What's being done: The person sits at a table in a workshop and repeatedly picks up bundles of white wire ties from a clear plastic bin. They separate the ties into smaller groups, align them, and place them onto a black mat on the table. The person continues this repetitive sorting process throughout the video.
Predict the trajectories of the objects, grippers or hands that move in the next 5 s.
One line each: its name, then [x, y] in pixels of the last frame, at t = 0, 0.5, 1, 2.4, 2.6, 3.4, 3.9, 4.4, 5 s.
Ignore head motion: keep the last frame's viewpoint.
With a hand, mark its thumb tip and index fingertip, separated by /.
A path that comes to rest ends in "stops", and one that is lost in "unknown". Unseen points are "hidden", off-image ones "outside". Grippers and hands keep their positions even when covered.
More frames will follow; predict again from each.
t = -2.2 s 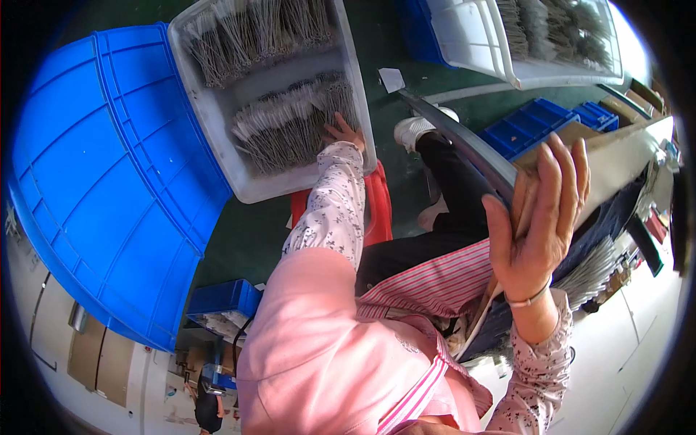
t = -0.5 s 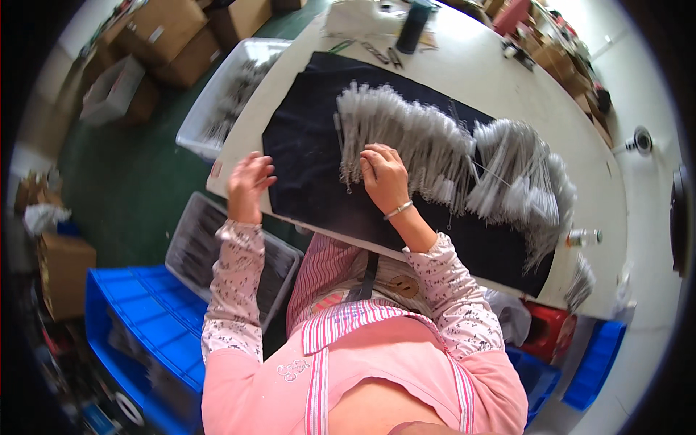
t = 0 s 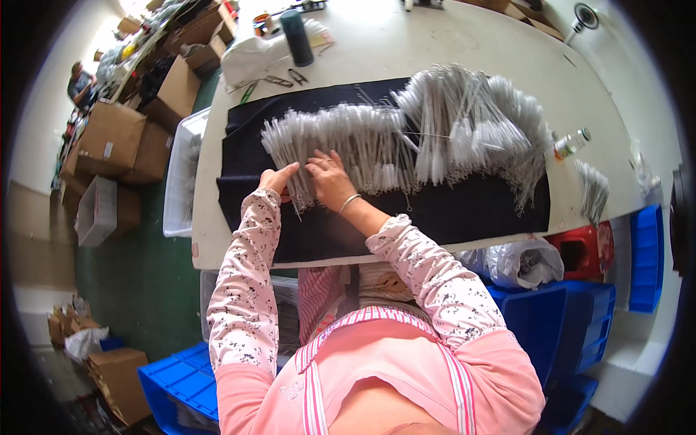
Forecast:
bundle of white-bristled wire brushes: [291, 158] [291, 152] [275, 159] [264, 163] [265, 155] [246, 120] [186, 102] [268, 235] [224, 267]
left hand: [297, 165]/[293, 175] [302, 162]/[298, 164] [291, 171]/[273, 166] [290, 154]/[292, 156] [299, 152]/[299, 153] [229, 142]/[230, 141] [194, 120]/[193, 114] [279, 252]/[278, 251] [207, 237]/[254, 273]
right hand: [317, 177]/[309, 165] [317, 176]/[307, 165] [319, 176]/[306, 166] [276, 175]/[277, 170] [279, 195]/[279, 182] [288, 196]/[288, 186] [302, 208]/[294, 182] [288, 232]/[260, 209] [257, 263]/[252, 252]

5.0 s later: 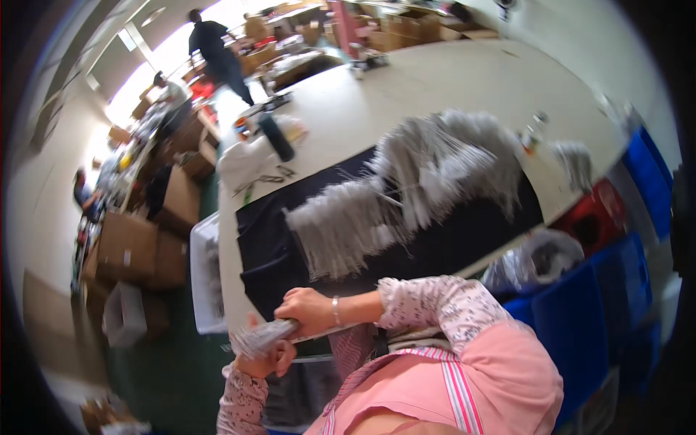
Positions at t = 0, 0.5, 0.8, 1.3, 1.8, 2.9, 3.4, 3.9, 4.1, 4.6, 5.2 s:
bundle of white-bristled wire brushes: [264, 337] [242, 319] [254, 311] [272, 300] [275, 301] [269, 279] [285, 298] [290, 303] [290, 300] [297, 301] [310, 308]
left hand: [245, 313]/[291, 336] [263, 314]/[247, 307] [269, 286]/[254, 275] [269, 267]/[257, 257] [275, 274]/[265, 263] [322, 293]/[308, 280] [329, 325]/[327, 316] [328, 326]/[319, 310] [327, 326]/[320, 309] [334, 340]/[328, 312] [345, 347]/[354, 326]
right hand: [292, 331]/[286, 322] [275, 333]/[262, 317] [218, 320]/[194, 282] [224, 296]/[235, 282] [249, 301]/[245, 286] [307, 266]/[302, 276] [304, 300]/[301, 293] [307, 286]/[307, 290] [303, 295]/[302, 296] [307, 303]/[303, 300] [320, 298]/[305, 310]

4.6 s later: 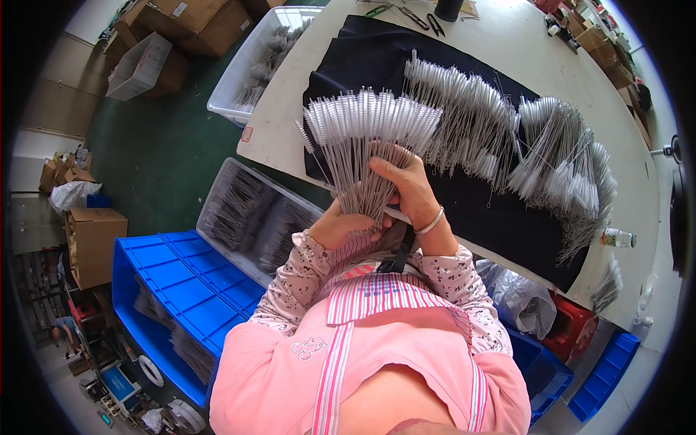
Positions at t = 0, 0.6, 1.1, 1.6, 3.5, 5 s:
bundle of white-bristled wire brushes: [368, 150] [380, 170] [364, 161] [337, 90] stops
left hand: [371, 223]/[383, 186] [381, 242]/[400, 224] [378, 216]/[385, 204] [340, 122]/[307, 114] [431, 126]/[419, 117] [410, 75]/[396, 87]
right hand: [376, 162]/[372, 153] [403, 172]/[364, 165] [375, 159]/[349, 168] [410, 164]/[403, 159] [457, 120]/[460, 125] [488, 82]/[494, 79]

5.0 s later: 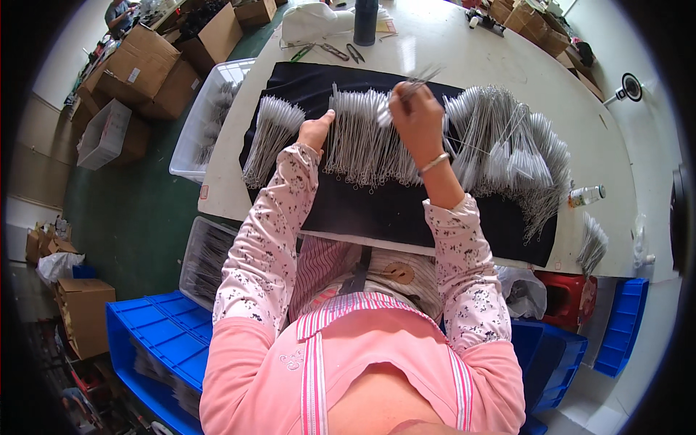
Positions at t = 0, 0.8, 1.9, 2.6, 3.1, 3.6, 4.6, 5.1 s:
bundle of white-bristled wire brushes: hidden [344, 129] [351, 129] [354, 126] [347, 123] [332, 121] [330, 134] [331, 142]
left hand: [333, 108]/[327, 121] [354, 136]/[331, 138] [358, 134]/[346, 136] [361, 131]/[357, 127] [361, 131]/[350, 117] [348, 129]/[342, 120] [310, 125]/[334, 124] [314, 142]/[337, 138]
right hand: [394, 94]/[399, 89] [359, 128]/[356, 123] [371, 146]/[385, 152] [371, 139]/[364, 135] [363, 138]/[359, 135] [354, 143]/[353, 132] [334, 150]/[344, 146] [343, 192]/[359, 160]

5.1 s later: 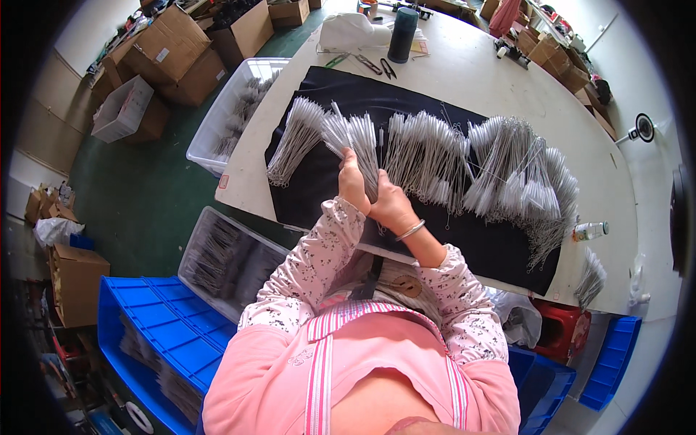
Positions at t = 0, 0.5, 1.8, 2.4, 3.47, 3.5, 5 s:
bundle of white-bristled wire brushes: [358, 152] [353, 160] [339, 186] [334, 208] [364, 171] [361, 172] [350, 167]
left hand: [341, 150]/[364, 150] [373, 189]/[399, 170] [356, 155]/[348, 122] [348, 181]/[347, 156] [347, 240]/[342, 190] [349, 240]/[339, 188] [360, 219]/[351, 204]
right hand: [363, 203]/[382, 174] [380, 197]/[369, 206] [298, 154]/[299, 131] [297, 182]/[309, 166] [348, 191]/[342, 182] [347, 190]/[341, 180] [363, 174]/[363, 176]

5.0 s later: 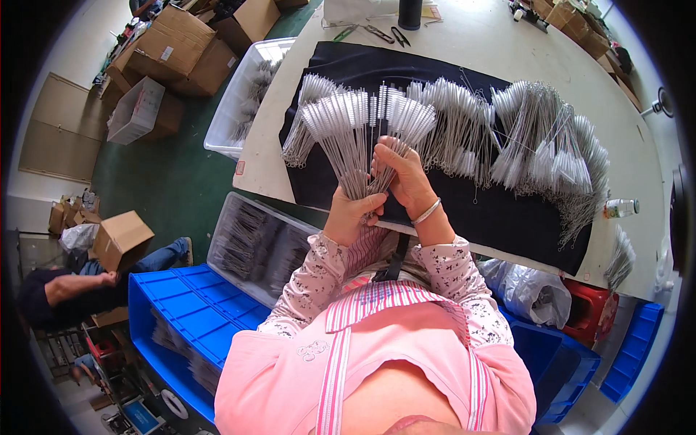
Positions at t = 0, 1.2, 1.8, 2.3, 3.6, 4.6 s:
bundle of white-bristled wire brushes: [304, 117] [304, 117] [304, 117] [304, 117] [264, 114] [298, 141]
bundle of white-bristled wire brushes: [365, 141] [376, 146] [378, 141] [394, 152] [388, 160] [318, 129]
left hand: [381, 196]/[370, 180] [386, 192]/[370, 179] [388, 186]/[367, 179] [396, 221]/[395, 208] [277, 129]/[280, 126] [361, 167]/[363, 142]
right hand: [380, 148]/[380, 151] [381, 146]/[372, 144] [399, 145]/[381, 139] [383, 157]/[369, 146] [372, 161]/[369, 157] [329, 187]/[354, 127]

